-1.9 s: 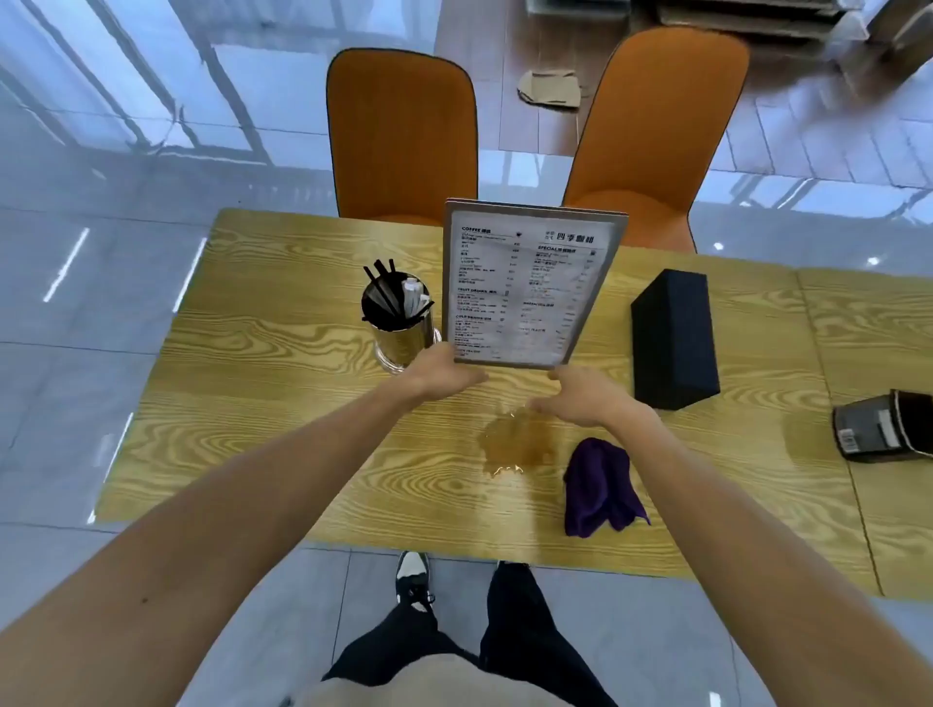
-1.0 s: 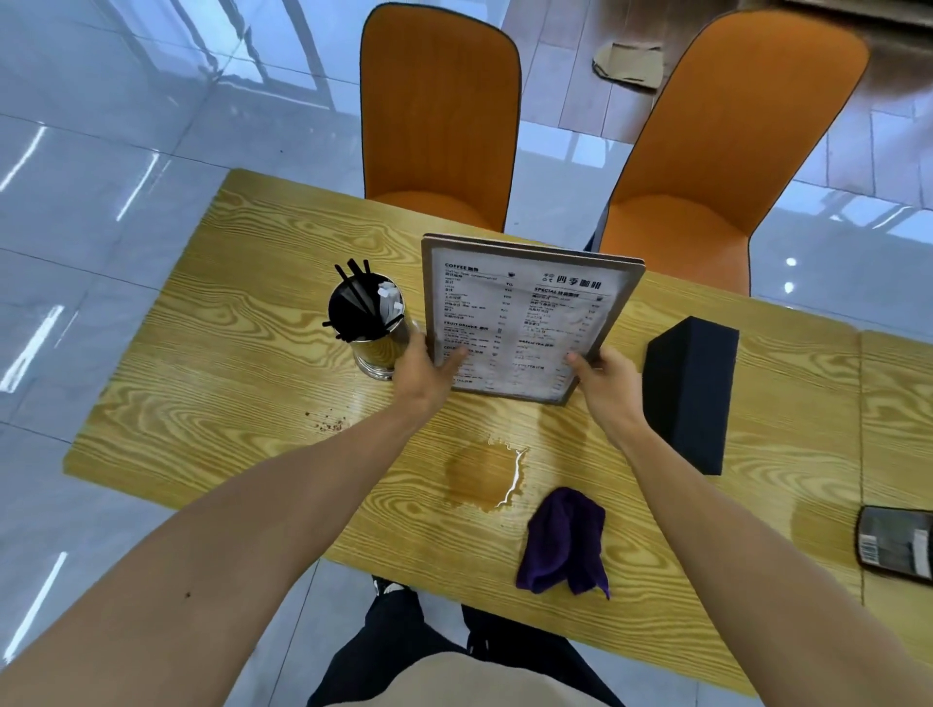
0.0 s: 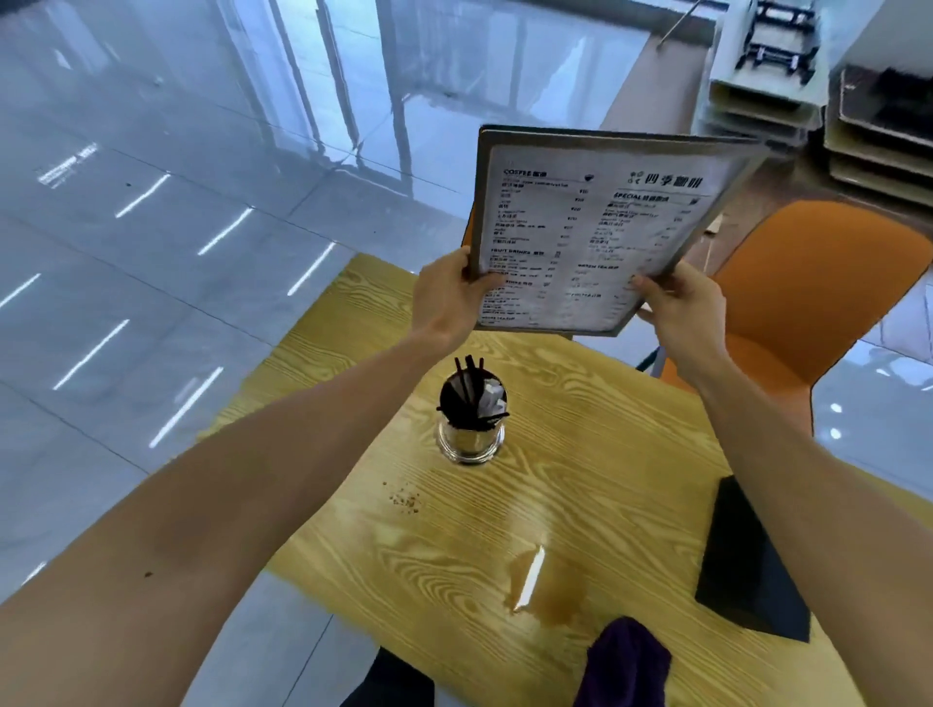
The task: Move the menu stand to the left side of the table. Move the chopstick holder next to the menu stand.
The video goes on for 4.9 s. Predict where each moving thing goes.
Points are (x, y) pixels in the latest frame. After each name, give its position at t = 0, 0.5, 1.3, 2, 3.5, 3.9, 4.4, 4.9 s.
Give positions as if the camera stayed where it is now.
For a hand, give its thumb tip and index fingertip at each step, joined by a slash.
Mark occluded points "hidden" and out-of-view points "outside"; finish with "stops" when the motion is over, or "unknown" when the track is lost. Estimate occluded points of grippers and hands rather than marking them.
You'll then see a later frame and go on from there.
framed menu stand: (590, 236) (391, 287) (308, 272) stops
metal chopstick holder: (472, 417) (472, 417) (472, 417) (472, 417) (359, 392) (262, 398) (218, 393) (224, 400)
left hand: (501, 274)/(491, 266) (347, 326)/(342, 318) (281, 314)/(275, 314) (325, 332)/(302, 325) (362, 414)/(330, 382) (260, 415)/(222, 390) (213, 413)/(179, 394) (318, 454)/(289, 439)
right hand: (641, 278)/(643, 268) (449, 299)/(451, 297) (363, 271)/(365, 270) (404, 286)/(413, 269) (346, 418)/(367, 361) (248, 422)/(261, 368) (212, 417)/(212, 368) (324, 435)/(333, 388)

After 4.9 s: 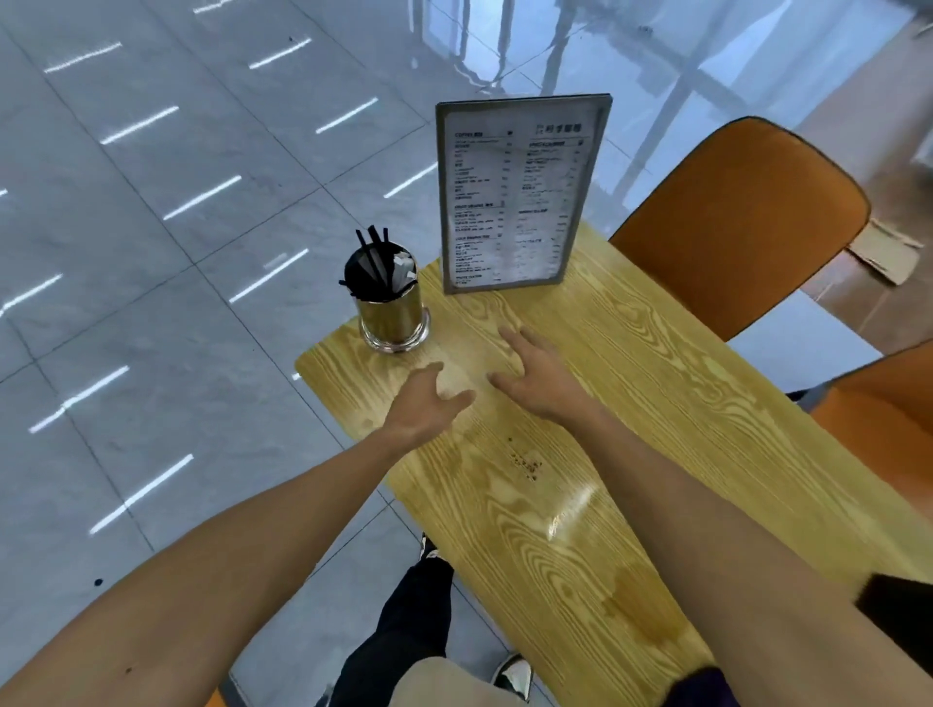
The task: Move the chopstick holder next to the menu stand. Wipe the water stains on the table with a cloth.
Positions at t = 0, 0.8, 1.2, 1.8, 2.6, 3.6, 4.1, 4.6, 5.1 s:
purple cloth: (700, 691) (700, 691) outside (682, 647) (675, 472) (693, 581) (634, 601) (617, 622) (630, 546)
left hand: (477, 390)/(440, 362) outside/(668, 646) outside (675, 636)/(677, 672) (786, 482)/(771, 470) (694, 547)/(680, 541) (625, 604)/(624, 577) (611, 680)/(612, 623) (639, 582)/(638, 532)
right hand: (489, 373)/(504, 326) (708, 695)/(701, 627) outside/(712, 698) (746, 674)/(747, 674) (770, 543)/(739, 540) (800, 669)/(791, 664) (688, 660)/(691, 665) outside/(666, 655) (662, 592)/(669, 554)

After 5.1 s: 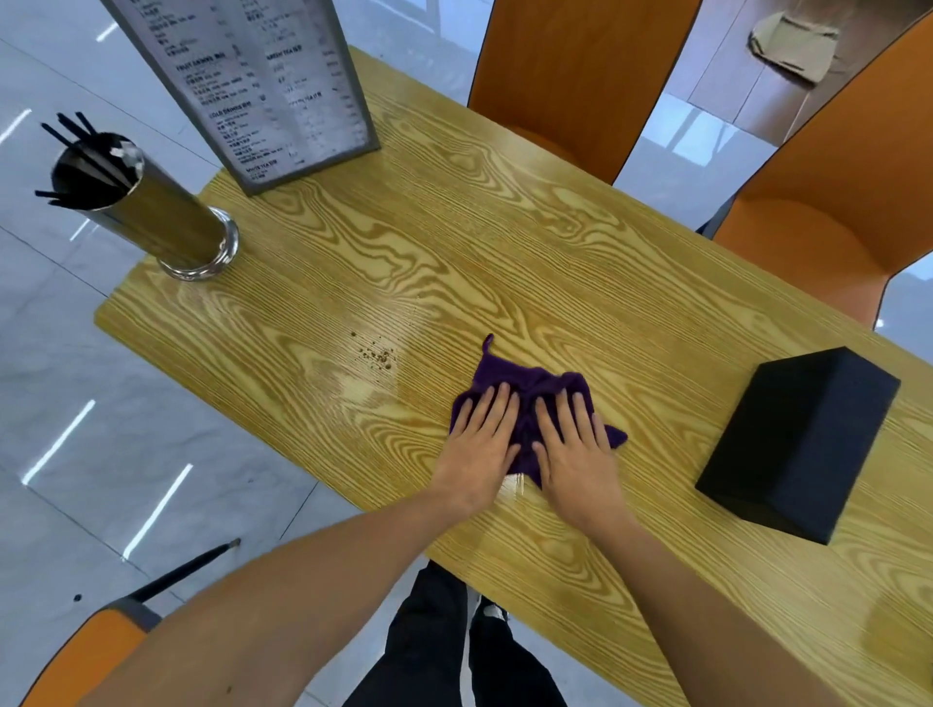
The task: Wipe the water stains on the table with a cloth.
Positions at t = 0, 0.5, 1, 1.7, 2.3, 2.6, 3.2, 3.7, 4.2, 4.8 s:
purple cloth: (528, 413) (528, 373) (532, 467) (529, 460) (530, 340) (533, 361) (495, 495) (373, 466) (439, 458) (498, 423)
left hand: (516, 440)/(509, 392) (517, 407)/(517, 357) (519, 506)/(516, 453) (513, 510)/(509, 460) (512, 369)/(515, 317) (510, 388)/(522, 371) (473, 542)/(484, 514) (360, 513)/(356, 480) (433, 503)/(438, 471) (482, 390)/(491, 399)
right hand: (540, 443)/(548, 405) (541, 406)/(546, 364) (547, 504)/(549, 459) (544, 514)/(542, 472) (541, 374)/(552, 332) (550, 404)/(555, 373) (515, 549)/(514, 510) (410, 514)/(389, 472) (480, 503)/(461, 458) (524, 404)/(507, 396)

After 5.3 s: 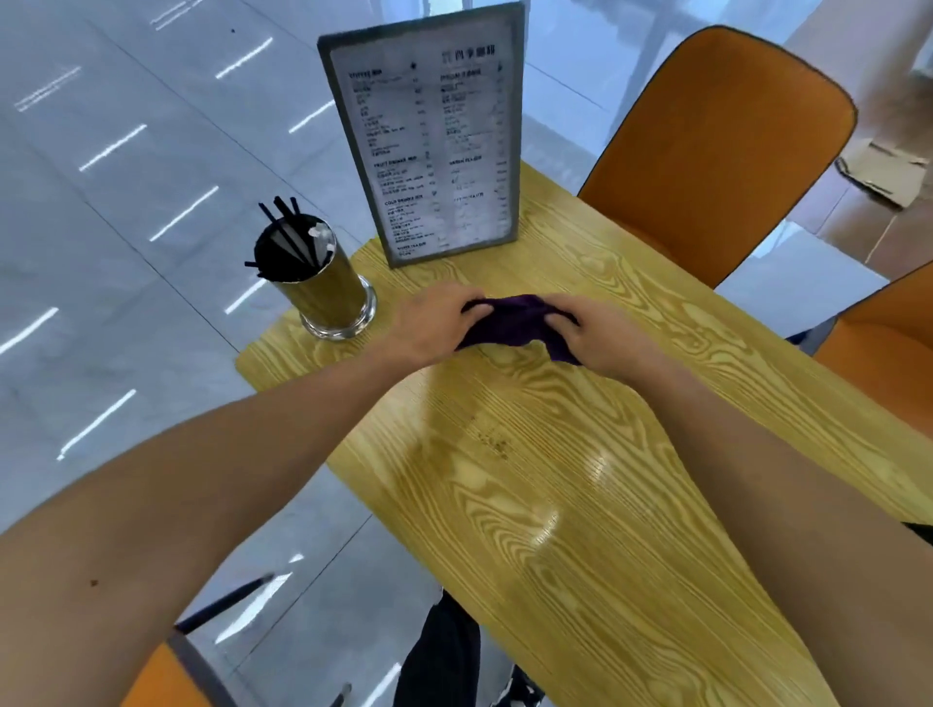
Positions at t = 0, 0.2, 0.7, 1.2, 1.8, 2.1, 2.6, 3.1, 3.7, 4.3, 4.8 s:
purple cloth: (516, 322) (488, 317) (486, 317) (496, 366) (502, 462) (499, 513) (461, 544) (455, 457) (440, 494) (489, 623) (587, 632)
left hand: (489, 305)/(484, 314) (464, 338)/(463, 323) (468, 338)/(470, 307) (469, 379)/(479, 363) (482, 486)/(490, 458) (478, 532)/(492, 501) (442, 569)/(461, 539) (428, 460)/(445, 440) (424, 530)/(433, 500) (467, 657)/(484, 620) (577, 638)/(573, 599)
right hand: (552, 314)/(529, 307) (528, 333)/(511, 312) (506, 332)/(500, 305) (519, 371)/(509, 358) (522, 477)/(510, 455) (517, 533)/(505, 508) (486, 559)/(467, 551) (476, 448)/(455, 437) (462, 514)/(446, 488) (512, 640)/(488, 621) (610, 623)/(592, 588)

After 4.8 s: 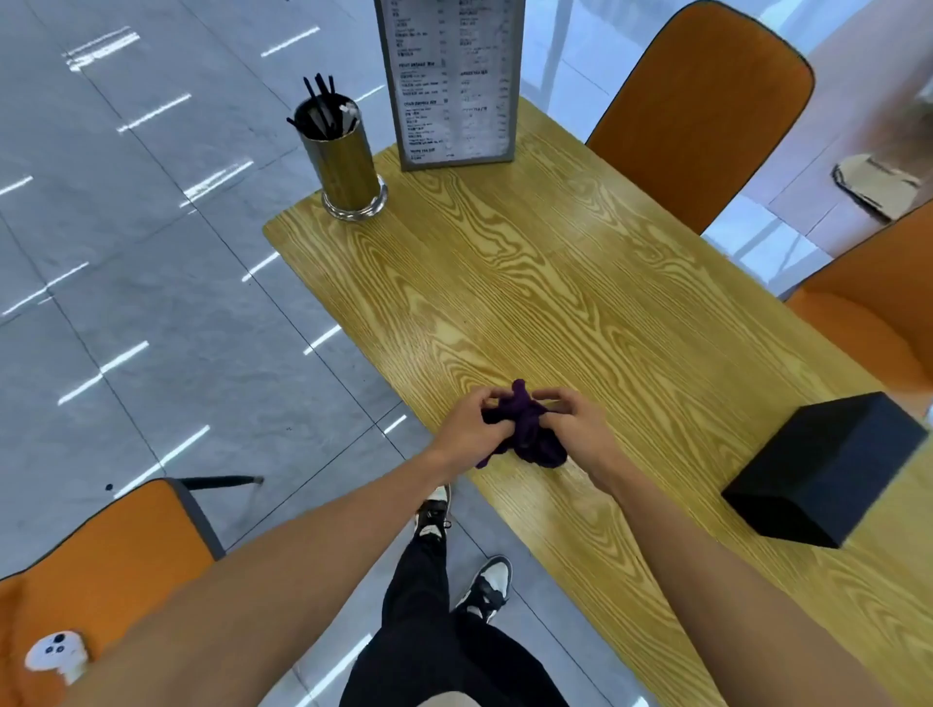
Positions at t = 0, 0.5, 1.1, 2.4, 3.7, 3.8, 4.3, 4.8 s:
purple cloth: (523, 427) (587, 389) (575, 399) (489, 287) (573, 443) (573, 465) (553, 582) (471, 319)
left hand: (514, 426)/(516, 401) (560, 396)/(568, 364) (551, 398)/(570, 389) (483, 290)/(473, 277) (562, 458)/(566, 420) (562, 481)/(567, 441) (555, 602)/(533, 588) (461, 333)/(464, 318)
right hand: (543, 422)/(533, 398) (608, 412)/(616, 384) (597, 404)/(586, 385) (507, 291)/(507, 288) (592, 461)/(582, 424) (594, 485)/(583, 446) (588, 594)/(556, 563) (497, 322)/(478, 305)

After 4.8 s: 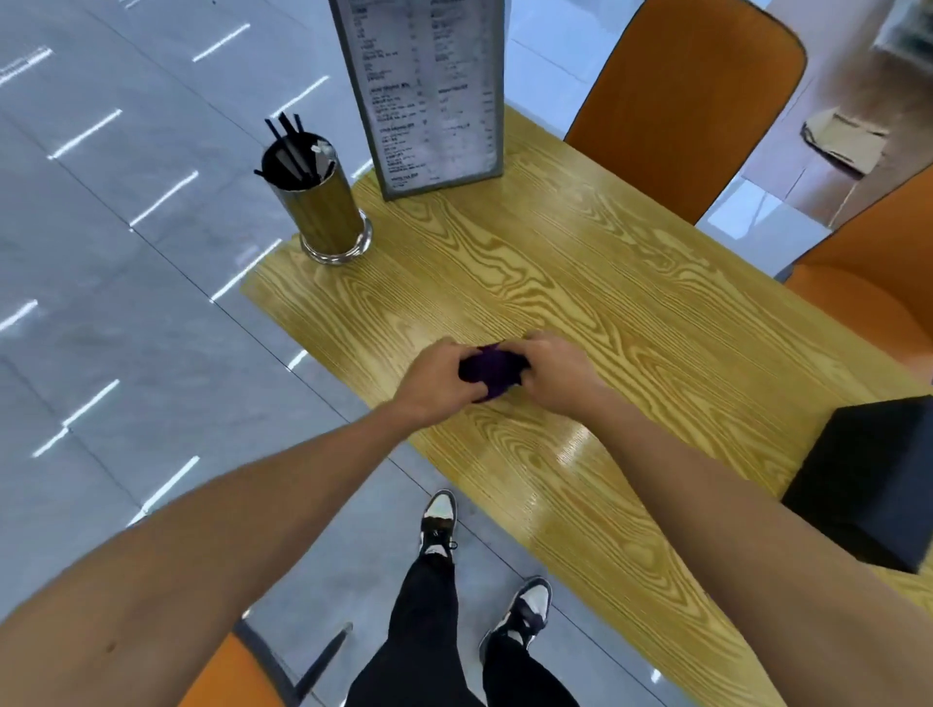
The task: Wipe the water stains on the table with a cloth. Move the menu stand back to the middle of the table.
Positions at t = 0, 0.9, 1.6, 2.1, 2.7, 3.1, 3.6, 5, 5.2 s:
purple cloth: (493, 370) (511, 476) (647, 650) (689, 506) (739, 702) (755, 599) (719, 545) (699, 514) (699, 514)
left hand: (485, 390)/(485, 370) (508, 505)/(503, 482) (619, 656)/(621, 639) (668, 520)/(672, 497) outside/(706, 699) (733, 606)/(723, 567) (696, 561)/(709, 518) (548, 244)/(528, 216) (499, 149)/(470, 120)
right hand: (522, 370)/(497, 352) (535, 485)/(512, 463) (670, 646)/(640, 625) (703, 524)/(681, 482) outside/(708, 672) (765, 608)/(736, 568) (727, 578)/(717, 522) (579, 283)/(591, 254) (538, 199)/(553, 168)

